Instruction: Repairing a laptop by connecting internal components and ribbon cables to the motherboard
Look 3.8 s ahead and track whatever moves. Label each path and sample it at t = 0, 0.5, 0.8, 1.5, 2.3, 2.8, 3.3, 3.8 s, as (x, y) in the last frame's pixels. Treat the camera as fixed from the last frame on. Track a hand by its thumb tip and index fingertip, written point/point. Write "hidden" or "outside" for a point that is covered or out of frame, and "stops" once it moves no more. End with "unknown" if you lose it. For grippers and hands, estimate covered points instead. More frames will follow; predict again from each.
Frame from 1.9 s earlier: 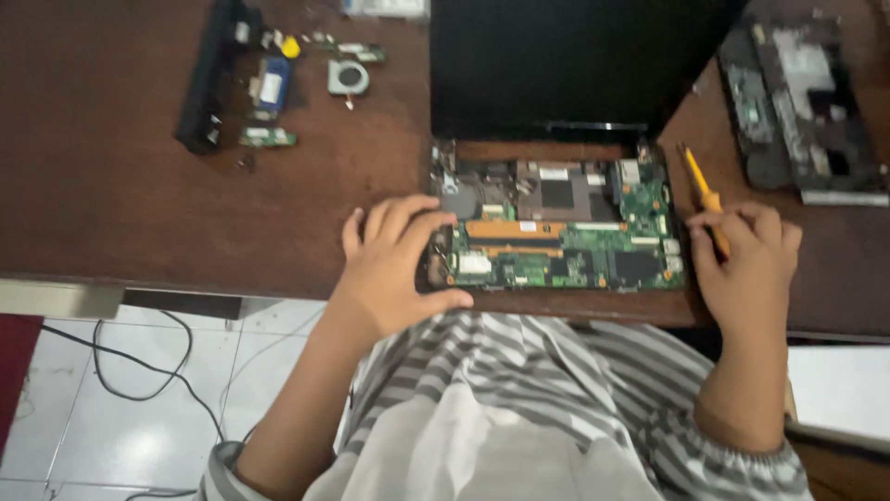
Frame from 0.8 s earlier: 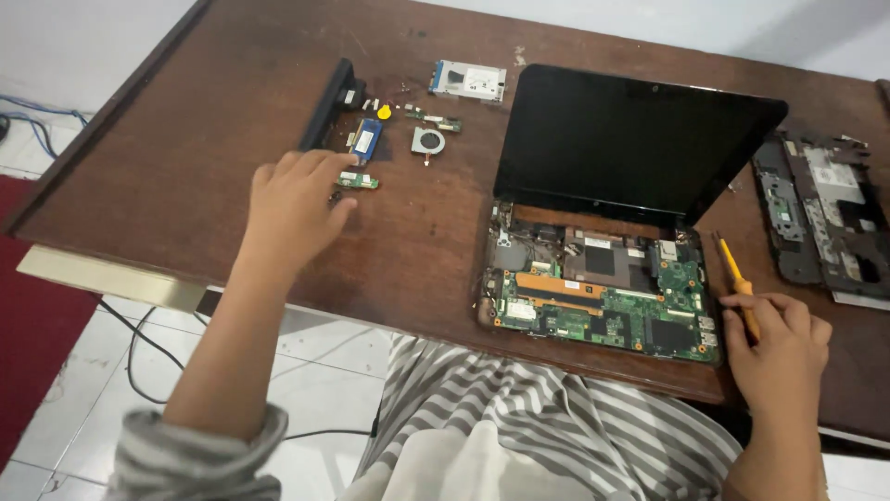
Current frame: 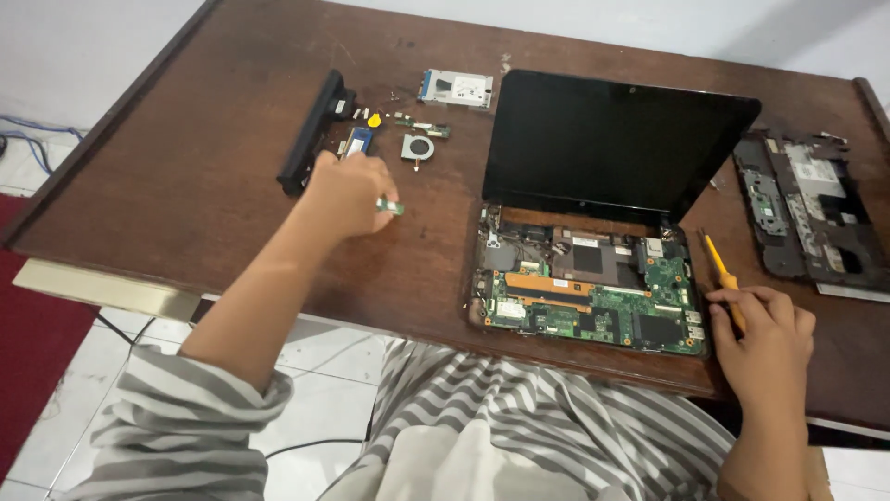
small green circuit board: (388, 206) (413, 214) (408, 217) (421, 236) (451, 245) (454, 246) (471, 257) (486, 283)
thin black antenna wire: hidden hidden hidden hidden hidden (475, 269) (522, 259) (509, 271)
left hand: (387, 211)/(389, 204) (407, 216)/(406, 211) (404, 197)/(413, 204) (411, 253)/(421, 233) (453, 269)/(450, 241) (453, 269)/(452, 239) (465, 278)/(471, 250) (495, 315)/(479, 273)
right hand: (718, 315)/(713, 300) (718, 313)/(712, 299) (717, 313)/(712, 299) (769, 306)/(774, 289) (492, 272)/(490, 267) (486, 269)/(482, 265) (525, 256)/(518, 253) (512, 291)/(523, 292)

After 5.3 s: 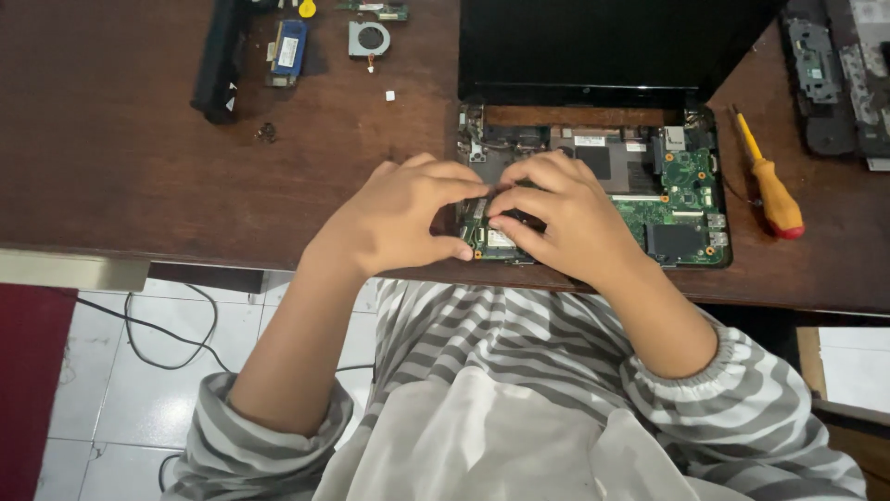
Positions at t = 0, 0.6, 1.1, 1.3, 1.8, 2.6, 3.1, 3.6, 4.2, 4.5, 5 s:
thin black antenna wire: (491, 196) (492, 203) (490, 203) (490, 202) (489, 202) (492, 199) (492, 195) (490, 191) (485, 181) stops
left hand: (468, 262)/(479, 196) (468, 259)/(464, 203) (472, 256)/(463, 208) (469, 256)/(467, 200) (471, 257)/(463, 203) (466, 258)/(455, 218) (469, 245)/(460, 221) (478, 223)/(466, 209) (479, 186)/(470, 194) (475, 173)/(458, 190) (487, 192)/(475, 220)
right hand: (496, 220)/(497, 214) (495, 218)/(499, 214) (495, 219)/(499, 214) (495, 219)/(501, 215) (493, 220)/(501, 217) (499, 213)/(497, 200) (498, 212)/(498, 194) (563, 170)/(548, 163) (642, 138)/(640, 135) (628, 136)/(628, 134) (624, 135)/(622, 136)

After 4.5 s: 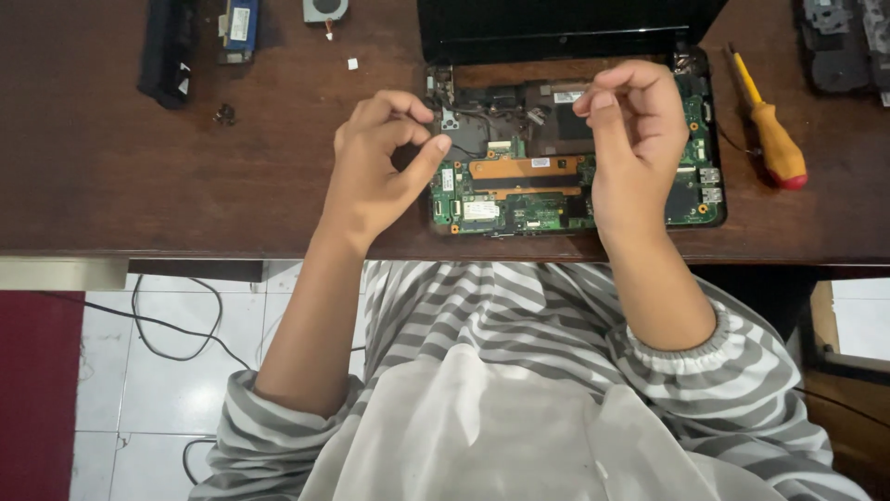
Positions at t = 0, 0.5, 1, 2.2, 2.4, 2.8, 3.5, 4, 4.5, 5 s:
thin black antenna wire: (453, 145) (450, 147) (446, 150) (460, 122) (460, 118) (451, 106) (452, 114) (452, 114) hidden hidden
left hand: (445, 144)/(429, 164) (456, 163)/(449, 194) (452, 166)/(472, 163) (473, 139)/(457, 146) (472, 135)/(460, 145) (473, 140)/(471, 151) (395, 153)/(406, 133) (418, 192)/(425, 192) (468, 191)/(460, 162) (471, 194)/(462, 159)
right hand: (603, 90)/(603, 87) (599, 88)/(596, 89) (597, 90)/(594, 91) (596, 91)/(595, 93) (596, 92)/(595, 94) (594, 93)/(591, 93) (598, 89)/(594, 89) (549, 127)/(526, 110) (556, 125)/(529, 111) (553, 124)/(530, 103)

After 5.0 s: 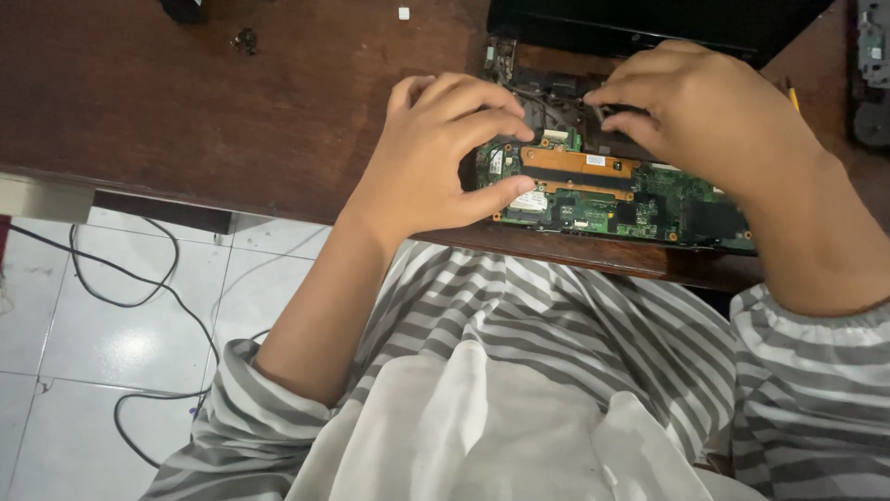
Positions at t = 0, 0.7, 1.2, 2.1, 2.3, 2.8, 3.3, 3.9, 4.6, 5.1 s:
black display cable with connector: (598, 113) (575, 131) (571, 132) (583, 120) (583, 120) (584, 135) (579, 140) stops
left hand: (528, 183)/(524, 142) (530, 203)/(524, 162) (530, 204)/(522, 162) (536, 217)/(538, 136) (569, 160)/(571, 106) (573, 132)/(577, 131) (560, 123)/(569, 123) (543, 114)/(561, 136) (562, 106)/(559, 126) (568, 135)/(566, 129)
right hand: (610, 124)/(592, 96) (587, 146)/(576, 120) (577, 146)/(569, 124) (743, 205)/(756, 174) (744, 204)/(750, 175) (752, 207)/(753, 178) (607, 151)/(605, 138) (597, 140)/(594, 132) (589, 149)/(587, 141) (590, 147)/(591, 133)

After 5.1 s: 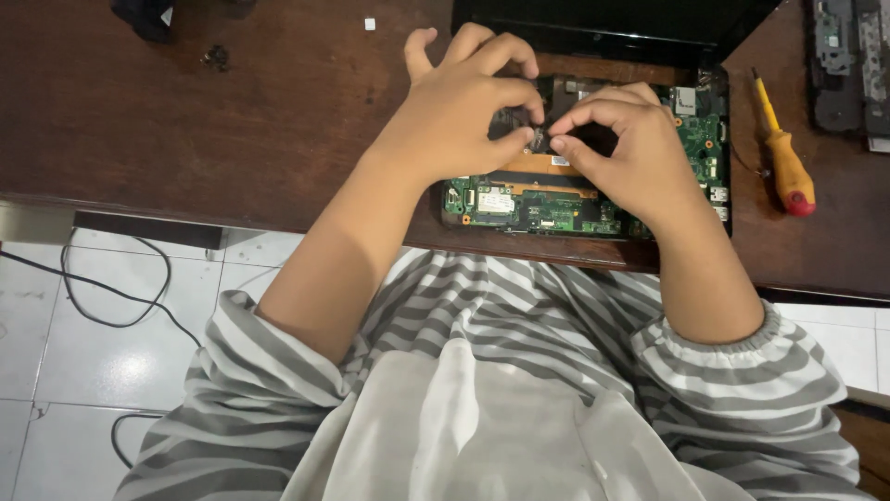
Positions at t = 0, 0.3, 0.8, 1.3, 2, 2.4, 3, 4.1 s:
right hand: (555, 145)/(555, 131) (549, 145)/(552, 128) (552, 139)/(551, 125) (554, 142)/(545, 131) (549, 146)/(550, 133) (551, 141)/(555, 138) (548, 145)/(543, 127) (703, 135)/(696, 131)

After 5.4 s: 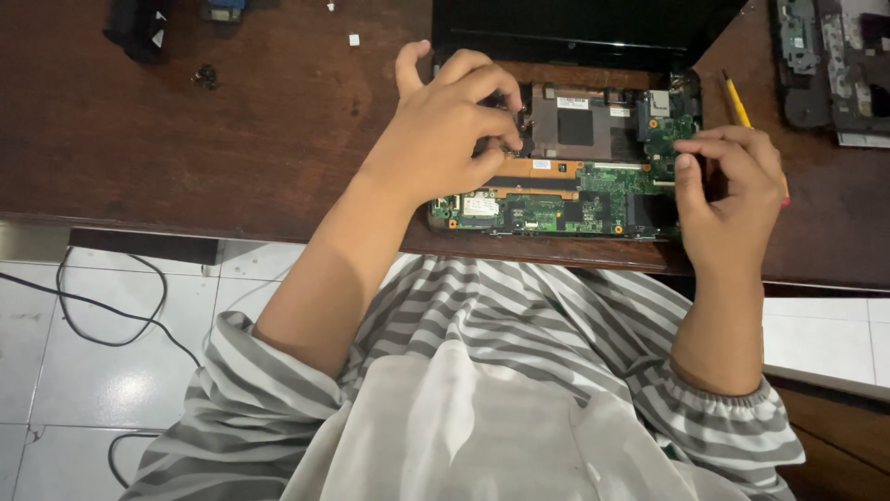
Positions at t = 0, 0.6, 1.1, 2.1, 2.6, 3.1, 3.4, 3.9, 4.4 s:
left hand: (499, 142)/(511, 154) (495, 144)/(511, 156) (496, 141)/(516, 150) (489, 136)/(504, 145) (488, 133)/(514, 146) (485, 134)/(512, 140) (489, 135)/(515, 144) (491, 134)/(516, 140) (492, 135)/(526, 139)
right hand: (686, 154)/(676, 148) (533, 153)/(535, 137) (531, 150)/(531, 142) (533, 150)/(534, 146) (654, 170)/(668, 139) (651, 169)/(664, 141) (710, 171)/(712, 129) (720, 172)/(722, 132) (720, 171)/(717, 136)

